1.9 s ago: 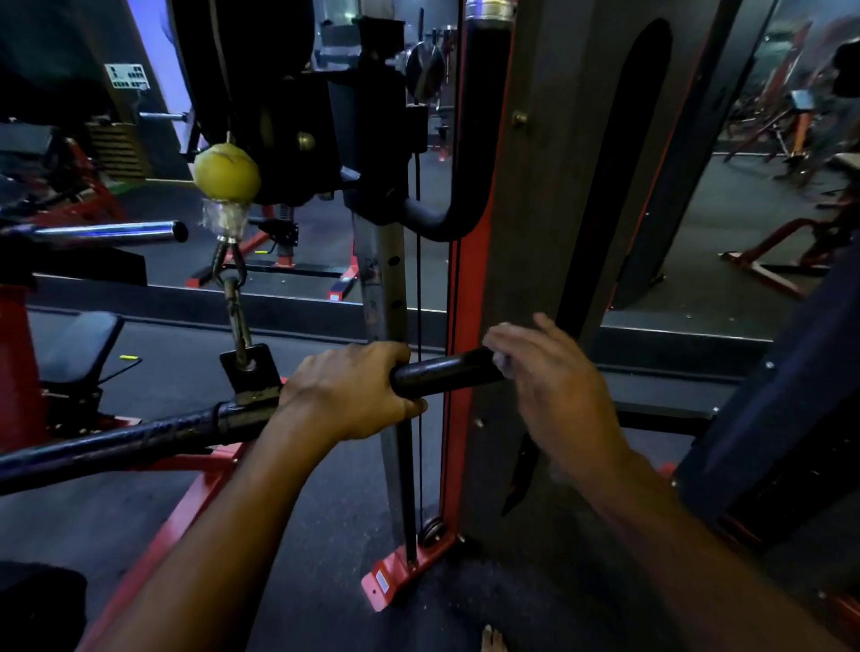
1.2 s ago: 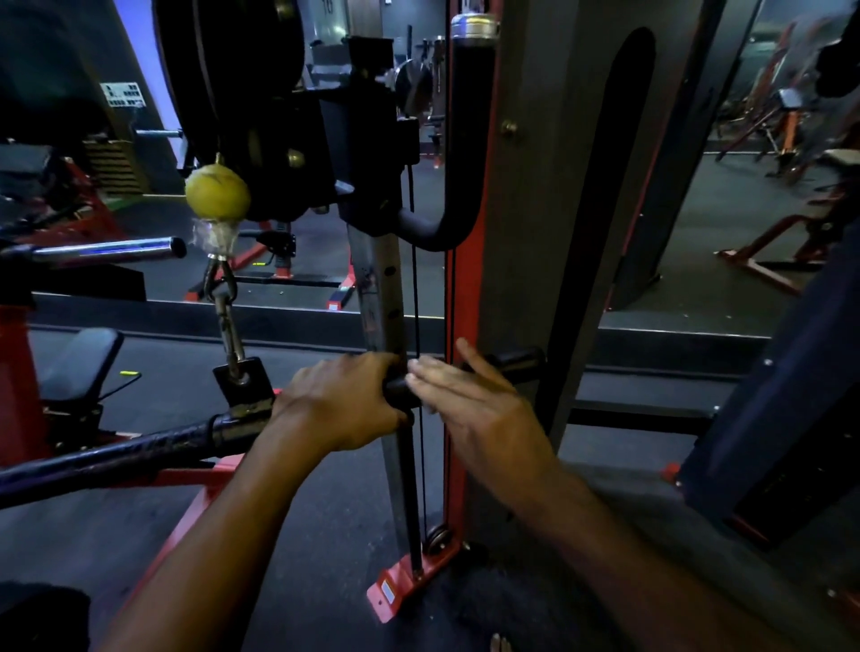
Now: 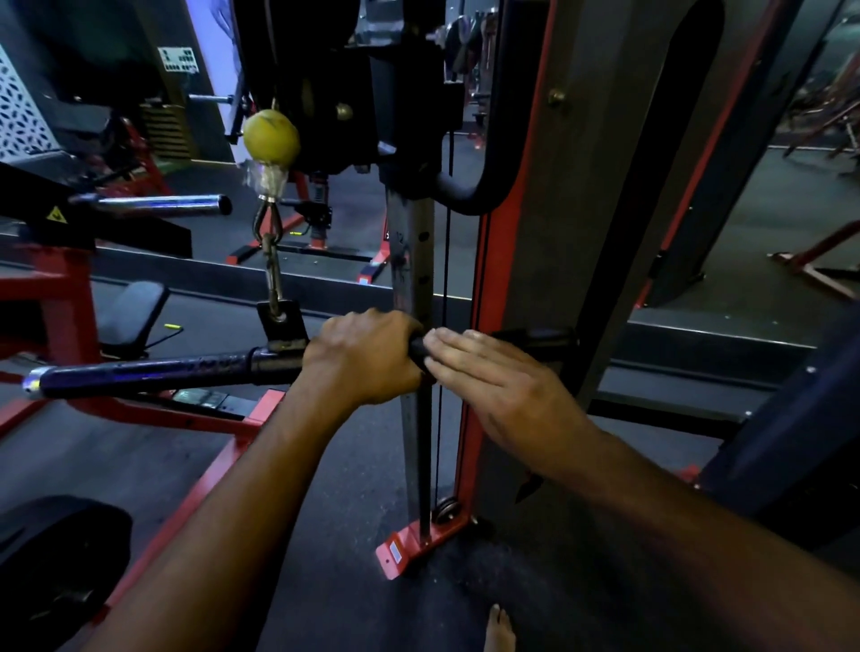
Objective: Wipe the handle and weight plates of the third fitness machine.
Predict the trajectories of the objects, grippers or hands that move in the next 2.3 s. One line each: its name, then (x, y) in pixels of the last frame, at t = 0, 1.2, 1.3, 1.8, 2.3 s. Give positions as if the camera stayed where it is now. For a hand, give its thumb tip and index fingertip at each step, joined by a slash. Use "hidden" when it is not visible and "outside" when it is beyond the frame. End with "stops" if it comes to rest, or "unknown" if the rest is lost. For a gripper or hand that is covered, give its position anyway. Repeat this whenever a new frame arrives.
black straight cable bar handle: (279, 366) (285, 365) (283, 366) (284, 362) (290, 352)
small crumpled white wipe: hidden (436, 337) (484, 334) (468, 344) (439, 361)
left hand: (437, 358)/(415, 348) (448, 358)/(420, 350) (444, 364)/(421, 352) (439, 364)/(417, 350) (430, 364)/(390, 355)
right hand: (462, 379)/(426, 353) (454, 359)/(437, 348) (498, 350)/(485, 335) (474, 358)/(470, 347) (427, 360)/(422, 354)

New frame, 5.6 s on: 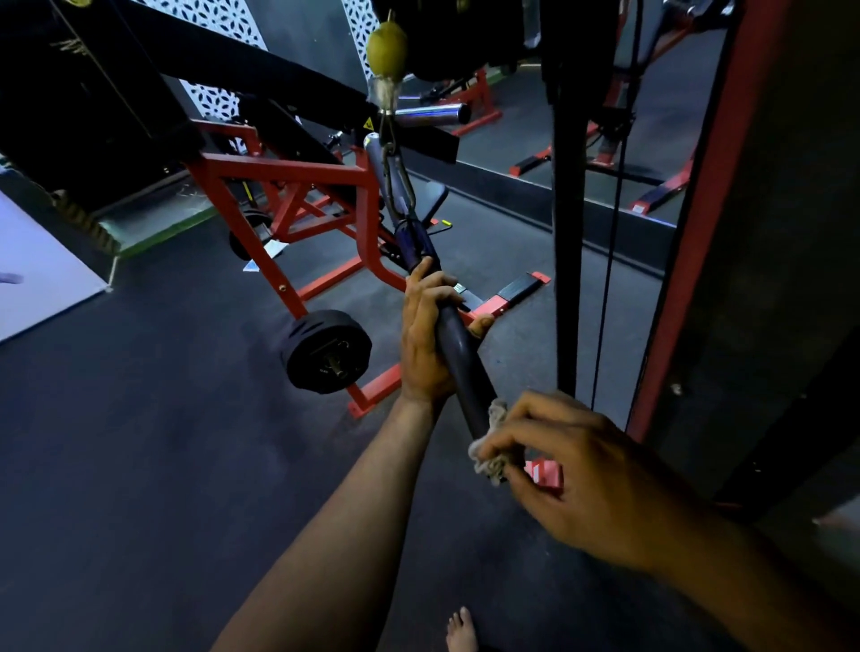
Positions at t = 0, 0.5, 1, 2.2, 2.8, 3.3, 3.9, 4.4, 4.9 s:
small crumpled white wipe: (489, 446) (469, 399) (454, 362) (467, 423) (451, 316) (465, 439) (472, 397) (452, 375) (447, 343)

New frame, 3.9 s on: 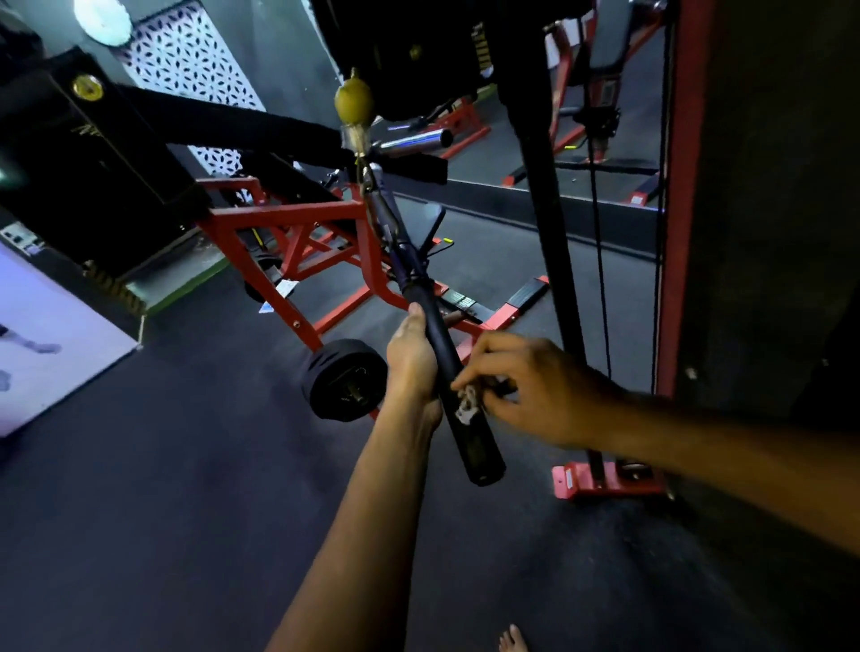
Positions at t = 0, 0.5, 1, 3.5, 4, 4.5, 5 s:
black straight cable bar handle: (413, 274) (406, 273) (412, 280) (440, 274) (442, 266) (445, 260) (446, 256)
small crumpled white wipe: (468, 402) (448, 383) (439, 354) hidden (460, 339) (469, 302) (478, 317)
left hand: (413, 308)/(450, 322) (407, 297)/(417, 325) (412, 311)/(421, 325) (449, 350)/(472, 350) (443, 334)/(469, 342) (454, 319)/(470, 321) (460, 320)/(475, 320)
right hand: (474, 399)/(452, 387) (468, 353)/(448, 343) (451, 377)/(444, 371) (439, 285)/(432, 288) (467, 330)/(454, 333) (475, 307)/(464, 304) (475, 326)/(470, 314)

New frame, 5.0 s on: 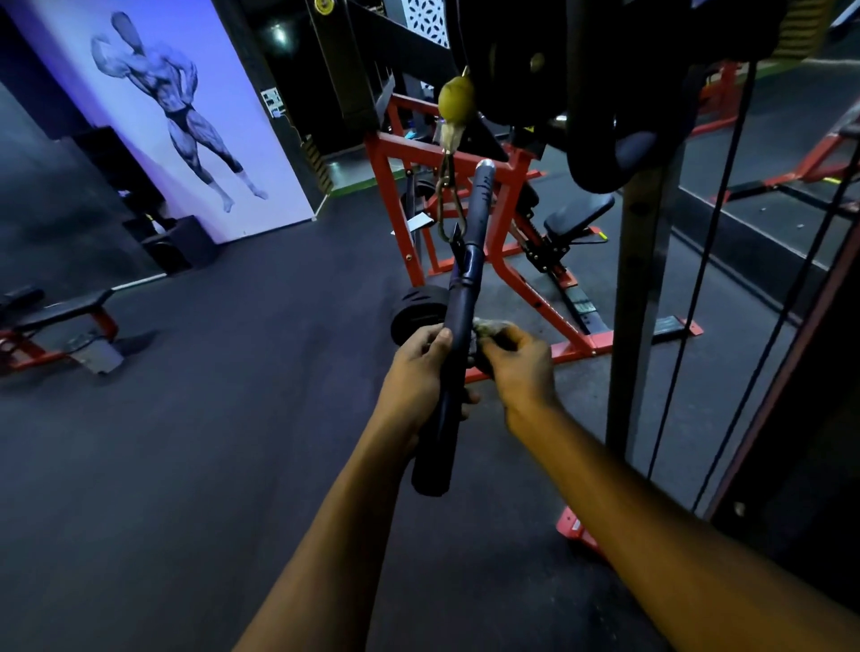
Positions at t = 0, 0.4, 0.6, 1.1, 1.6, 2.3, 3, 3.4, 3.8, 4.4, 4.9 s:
black straight cable bar handle: (466, 269) (471, 271) (476, 267) (463, 269) (445, 283) (461, 285) (474, 281) (462, 274) (458, 270) (450, 258) (453, 259)
small crumpled white wipe: (481, 333) (484, 319) (498, 299) (452, 294) (484, 330) (472, 296) (468, 249) (494, 275) (452, 263) (471, 265) (440, 254)
left hand: (447, 330)/(466, 335) (452, 332)/(472, 334) (460, 333)/(477, 335) (463, 346)/(467, 334) (468, 361)/(477, 356) (459, 312)/(439, 239) (461, 286)/(456, 271) (447, 273)/(454, 267) (443, 274)/(452, 267) (429, 277)/(439, 269) (432, 277)/(442, 271)
right hand: (476, 339)/(472, 327) (479, 323)/(478, 319) (489, 303)/(493, 298) (465, 295)/(460, 290) (492, 327)/(477, 322) (479, 290)/(469, 293) (462, 266)/(468, 250) (491, 280)/(505, 259) (447, 273)/(452, 260) (468, 272)/(473, 260) (494, 266)/(494, 257)

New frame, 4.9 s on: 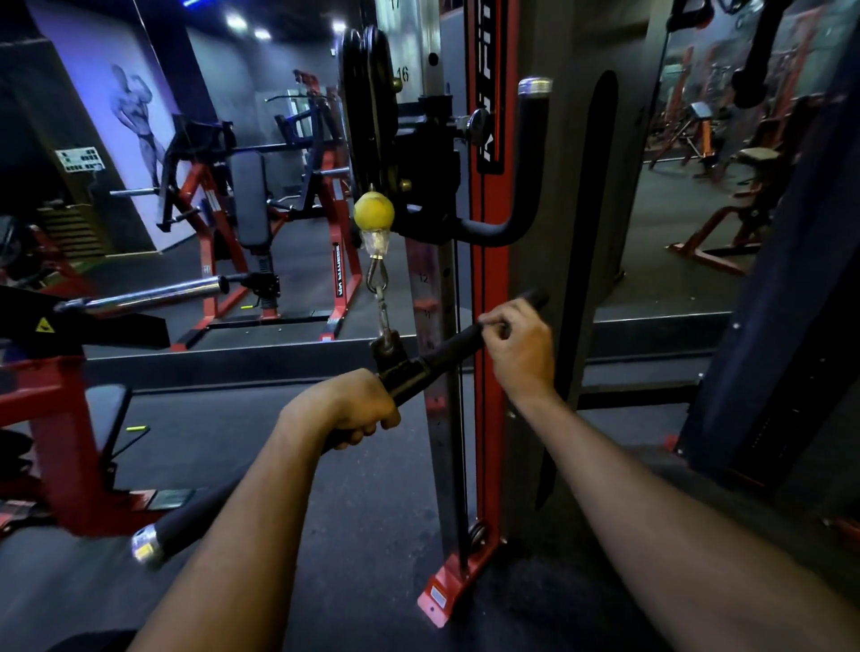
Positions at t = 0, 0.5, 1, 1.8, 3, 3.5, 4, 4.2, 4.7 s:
black straight cable bar handle: (403, 380) (372, 389) (370, 374) (356, 368) (315, 383) (332, 381) (359, 386) stops
small crumpled white wipe: (438, 360) (399, 381) (351, 401) (287, 429) (321, 418) (329, 412) (335, 405) (334, 417) (318, 405)
left hand: (390, 423)/(387, 411) (357, 449)/(360, 401) (248, 475)/(217, 501) (263, 499)/(242, 471) (243, 524)/(260, 501) (236, 504)/(256, 506) (258, 563)/(275, 518) (260, 568)/(274, 533) (258, 569)/(263, 541)
right hand: (485, 328)/(482, 321) (404, 386)/(398, 381) (349, 416)/(342, 395) (303, 438)/(293, 425) (326, 424)/(316, 411) (338, 421)/(327, 406) (344, 406)/(331, 396) (343, 425)/(329, 406) (321, 408)/(314, 399)

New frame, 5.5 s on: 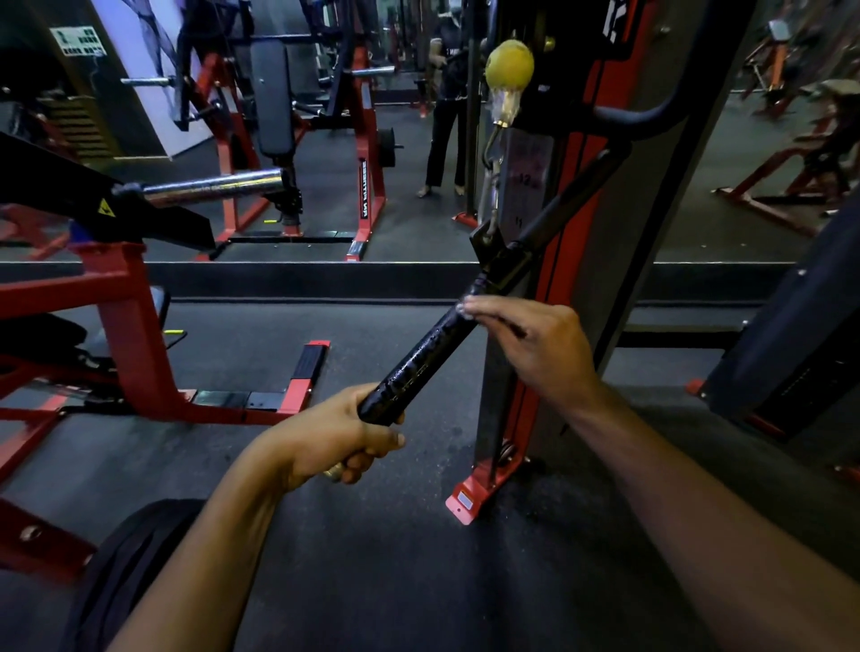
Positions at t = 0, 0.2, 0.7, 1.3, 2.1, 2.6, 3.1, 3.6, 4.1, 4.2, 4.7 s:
black straight cable bar handle: (501, 272) (502, 269) (505, 271) (503, 264) (501, 263) (494, 264) (483, 269) (483, 273) (503, 281) (505, 275) (493, 266)
small crumpled white wipe: (465, 311) (447, 302) (441, 313) (447, 291) (459, 285) (440, 283) (407, 275) (421, 282) (434, 289) (440, 293) (448, 276)
left hand: (400, 443)/(401, 418) (398, 442)/(398, 416) (401, 443)/(402, 418) (393, 436)/(393, 412) (379, 418)/(380, 396) (364, 331)/(343, 316) (342, 340)/(330, 325) (339, 343)/(337, 323) (358, 349)/(359, 331) (359, 351)/(362, 334) (375, 373)/(376, 356)
right hand: (475, 321)/(469, 299) (453, 309)/(446, 288) (447, 324)/(436, 307) (449, 286)/(444, 276) (468, 287)/(461, 272) (457, 292)/(441, 268) (403, 332)/(414, 275) (385, 296)/(407, 307) (448, 285)/(427, 288) (453, 291)/(436, 290) (459, 294)/(452, 268)

